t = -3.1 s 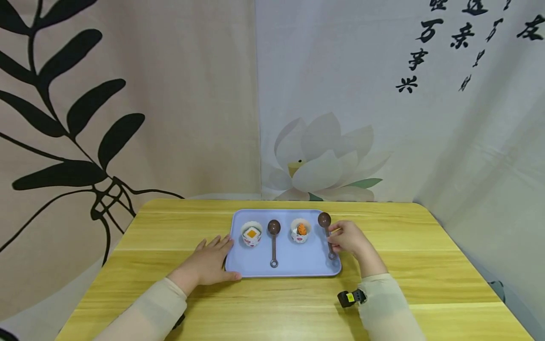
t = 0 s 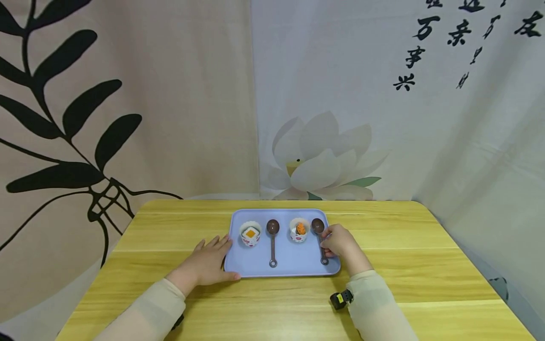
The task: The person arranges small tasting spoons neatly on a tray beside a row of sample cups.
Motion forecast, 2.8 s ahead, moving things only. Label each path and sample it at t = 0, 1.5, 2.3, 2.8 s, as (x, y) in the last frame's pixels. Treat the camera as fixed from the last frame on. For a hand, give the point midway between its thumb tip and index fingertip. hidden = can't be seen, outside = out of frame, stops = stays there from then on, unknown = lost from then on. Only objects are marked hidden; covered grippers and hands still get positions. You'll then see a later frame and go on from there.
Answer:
right hand: (317, 242) (326, 239) (344, 237) (353, 239)

